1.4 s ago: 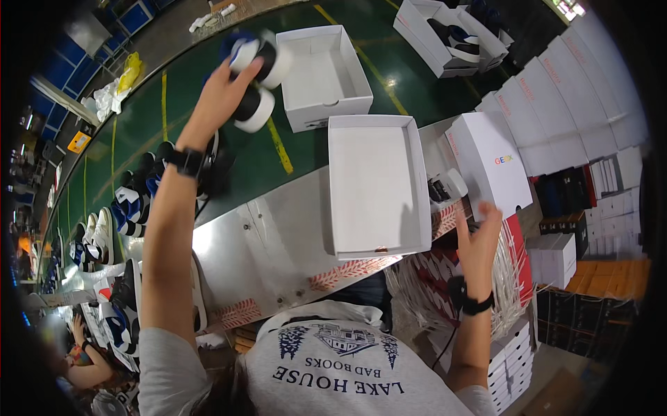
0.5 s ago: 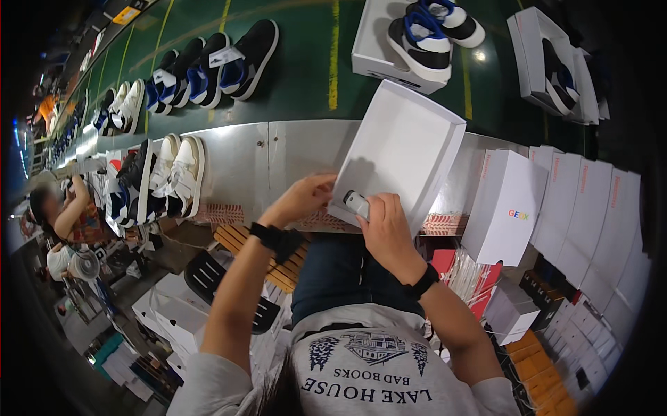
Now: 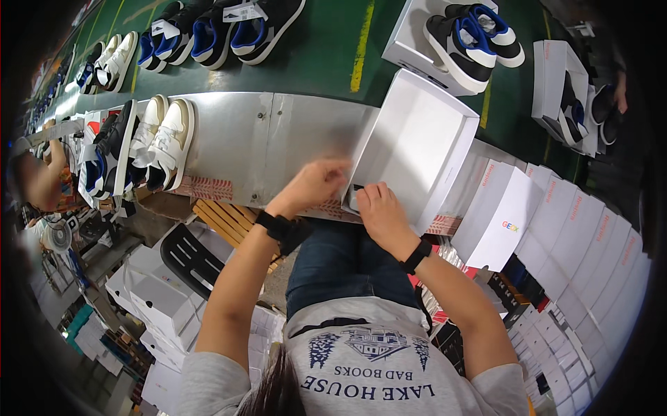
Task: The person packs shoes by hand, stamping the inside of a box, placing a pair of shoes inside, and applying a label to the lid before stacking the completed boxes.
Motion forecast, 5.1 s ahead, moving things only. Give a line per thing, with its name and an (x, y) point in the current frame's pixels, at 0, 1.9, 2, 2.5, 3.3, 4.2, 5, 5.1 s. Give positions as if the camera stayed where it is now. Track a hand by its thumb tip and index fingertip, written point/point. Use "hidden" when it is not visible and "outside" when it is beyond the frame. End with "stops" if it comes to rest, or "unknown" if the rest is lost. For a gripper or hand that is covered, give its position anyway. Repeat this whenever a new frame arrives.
white shoebox base: (422, 44) outside outside (480, 17) stops
white shoebox lid: (414, 151) (461, 56) (464, 54) (470, 57) stops
small grey hand stamp: (357, 198) (449, 204) (449, 204) (449, 204) hidden hidden hidden hidden
white shoebox base: hidden hidden hidden hidden (149, 323) (151, 323) (195, 283) (242, 272)
white GEOX shoebox lid: hidden hidden hidden hidden (138, 311) (142, 309) (241, 330) (330, 286)
closed white GEOX shoebox: hidden hidden hidden hidden (120, 309) (120, 309) (135, 291) (136, 287)
left hand: (344, 184)/(354, 167) (430, 42)/(430, 37) (437, 42)/(440, 33) (406, 126)/(408, 103) (187, 319)/(184, 318) (144, 318)/(138, 308) (148, 297)/(139, 290) (146, 297)/(138, 290)
right hand: (364, 205)/(362, 196) (470, 75)/(470, 66) (475, 76)/(475, 66) (428, 84)/(420, 81) (171, 323)/(163, 322) (161, 316)/(148, 291) (326, 325)/(298, 273) (397, 290)/(410, 242)

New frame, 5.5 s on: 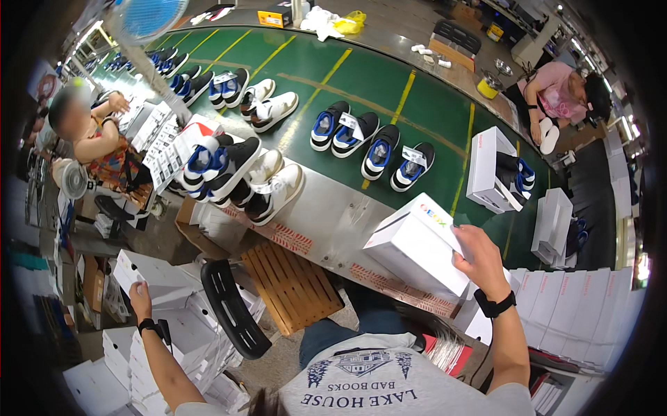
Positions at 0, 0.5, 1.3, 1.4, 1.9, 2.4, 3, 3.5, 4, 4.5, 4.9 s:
white shoebox base: (412, 253) (402, 248) (398, 256) (399, 255) (412, 251) (412, 251) (412, 251) (402, 248) (398, 246) (392, 242) (390, 242)
white GEOX shoebox lid: (438, 220) (424, 221) (421, 219) (419, 216) (419, 225) (419, 225) (419, 225) (401, 219) (398, 214) (394, 210) (390, 209)
closed white GEOX shoebox: (151, 277) (151, 269) (221, 289) (236, 292) (247, 279) stops
white barcode label: (415, 156) (415, 156) (415, 156) (415, 156) (415, 156) (430, 164) (444, 215) (410, 247) (400, 248) (394, 245) (392, 250)
left hand: (145, 282)/(141, 280) (135, 271)/(118, 273) (238, 329)/(198, 322) (256, 323)/(217, 317) (121, 322)/(111, 323) (193, 225)/(188, 219) (429, 215)/(418, 187) (373, 246)/(389, 236) (370, 249)/(383, 237) (363, 244)/(378, 233) (375, 245)/(391, 225)
right hand: (460, 253)/(460, 231) (458, 253)/(453, 227) (451, 242)/(443, 217) (450, 241)/(440, 216) (460, 189)/(458, 181) (435, 177)/(446, 174) (456, 251)/(466, 242) (430, 255)/(439, 248) (426, 251)/(434, 246) (421, 247)/(430, 243) (424, 230)/(427, 216)

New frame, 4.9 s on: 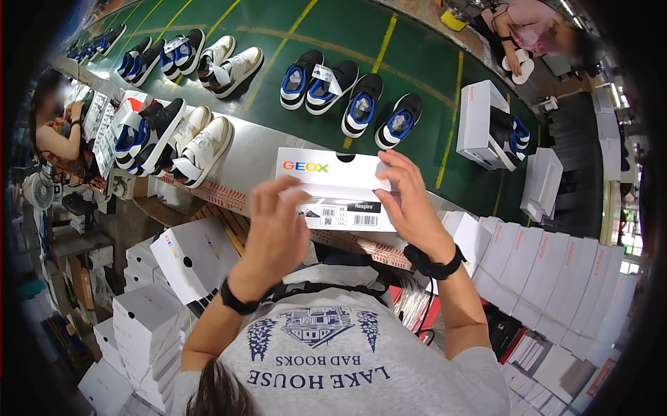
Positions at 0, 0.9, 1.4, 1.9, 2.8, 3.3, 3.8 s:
small grey hand stamp: hidden hidden hidden (421, 239) (329, 239) (414, 217) (419, 242)
white shoebox base: (336, 210) (330, 222) (324, 231) (270, 166) (255, 164) (250, 161) (378, 194)
white GEOX shoebox lid: (333, 170) (331, 181) (382, 152) (373, 202) (367, 200) (361, 198) (362, 265)
left hand: (310, 222)/(325, 196) (283, 231)/(257, 175) (305, 272)/(292, 242) (228, 219)/(233, 214) (315, 240)/(323, 222) (209, 188)/(202, 182) (323, 218)/(319, 210)
right hand: (376, 197)/(379, 179) (353, 204)/(365, 159) (422, 163)/(439, 130) (368, 252)/(365, 246) (334, 249)/(332, 237) (413, 227)/(426, 219) (426, 246)/(405, 238)

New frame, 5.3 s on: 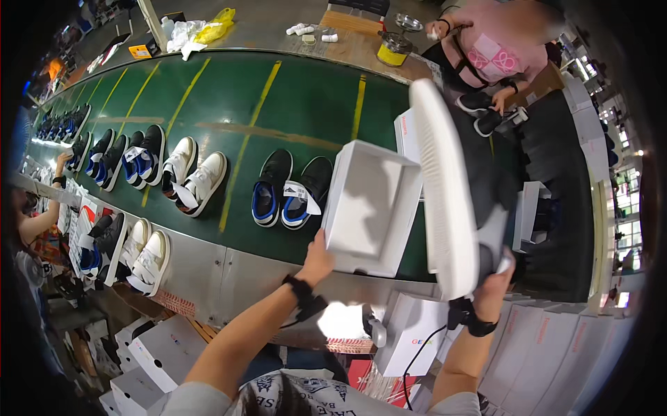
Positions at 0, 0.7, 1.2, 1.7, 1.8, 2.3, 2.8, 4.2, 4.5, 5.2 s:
white shoebox base: (371, 208) (398, 151) stops
white GEOX shoebox lid: (360, 270) (348, 206) (348, 206) hidden hidden hidden hidden hidden hidden hidden
pair of black and blue sneakers: (459, 192) (380, 183) (414, 173) stops
pair of black and blue sneakers: (291, 189) (295, 188) (350, 244) stops
left hand: (326, 254)/(321, 230) (295, 228)/(288, 215) (265, 263)/(260, 246) (228, 341)/(223, 330) (253, 363)/(253, 354) (305, 412)/(314, 406) outside outside outside outside/(464, 415)
right hand: (475, 266)/(489, 243) (366, 202)/(383, 193) unknown

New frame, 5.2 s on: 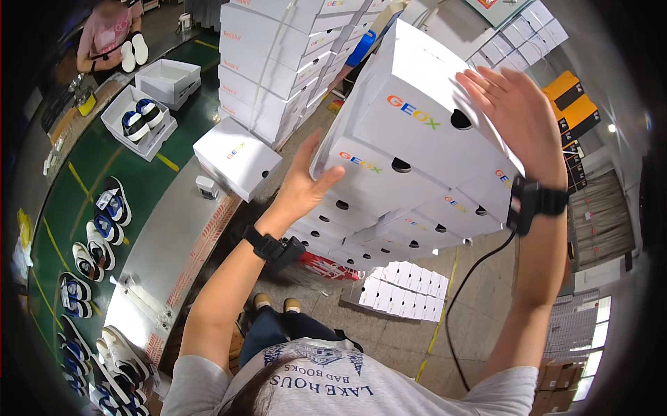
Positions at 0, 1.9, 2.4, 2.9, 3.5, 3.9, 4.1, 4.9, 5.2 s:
bundle of white GEOX shoeboxes: (417, 166) (398, 159) stops
white shoebox base: hidden (218, 264) (208, 283) (181, 319) (154, 224) (134, 216) (135, 211) (136, 226) (134, 226)
white GEOX shoebox lid: hidden (188, 235) (178, 249) (150, 273) (144, 201) (126, 200) (127, 191) (130, 207) (130, 206)
white barcode label: hidden (120, 172) (120, 172) (120, 172) (120, 172) (120, 166) (111, 167) (145, 225) (143, 226)
white packing string: hidden (412, 281) (270, 269) (280, 271) (221, 288) stops
left hand: (339, 169)/(314, 134) (190, 281)/(187, 283) (178, 287)/(184, 286) (135, 316)/(139, 307) (120, 214)/(128, 224) (112, 171)/(111, 173) (93, 176)/(96, 175) (126, 244)/(124, 234) (125, 246)/(122, 234)
right hand: (506, 75)/(475, 75) (444, 275)/(439, 269) (249, 260)/(247, 236) (315, 266)/(319, 263) (178, 211)/(167, 183) (156, 201)/(148, 174) (139, 181)/(135, 144) (160, 211)/(165, 199) (160, 211)/(161, 199)

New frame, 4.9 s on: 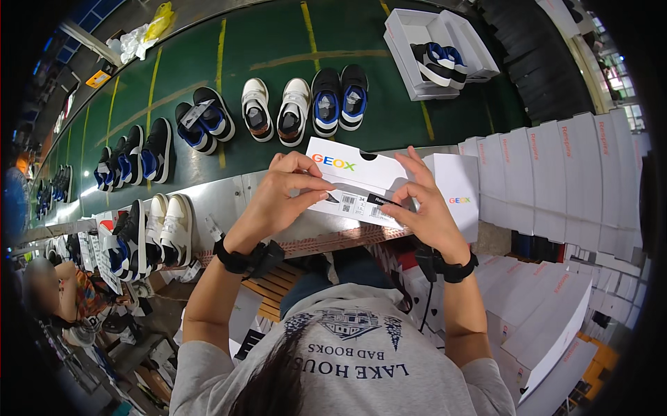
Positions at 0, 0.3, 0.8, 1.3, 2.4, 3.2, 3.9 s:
small grey hand stamp: (415, 198) (415, 198) (415, 198) (415, 198) (415, 198) (337, 227) (409, 196)
pair of black and blue sneakers: (340, 99) (340, 99) (340, 99) (340, 99) (340, 99) (334, 32) (318, 23)
white shoebox base: (354, 203) (353, 200) (338, 201) (341, 200) (329, 36) stops
white GEOX shoebox lid: (354, 166) (355, 164) (344, 165) (345, 135) (354, 194) (350, 186) (350, 186)
white barcode label: (360, 205) (358, 205) (364, 207) (347, 213) hidden hidden hidden
left hand: (321, 197)/(329, 189) (318, 198)/(327, 186) (340, 239)/(346, 201) (317, 188)/(293, 140) (332, 86)/(337, 78) (343, 8)/(343, 6) (331, 6)/(322, 5)
right hand: (385, 210)/(401, 209) (385, 209)/(398, 204) (382, 182)/(385, 158) (358, 167)/(368, 128) (359, 250)/(357, 249) (349, 233)/(347, 225) (410, 213)/(419, 198)

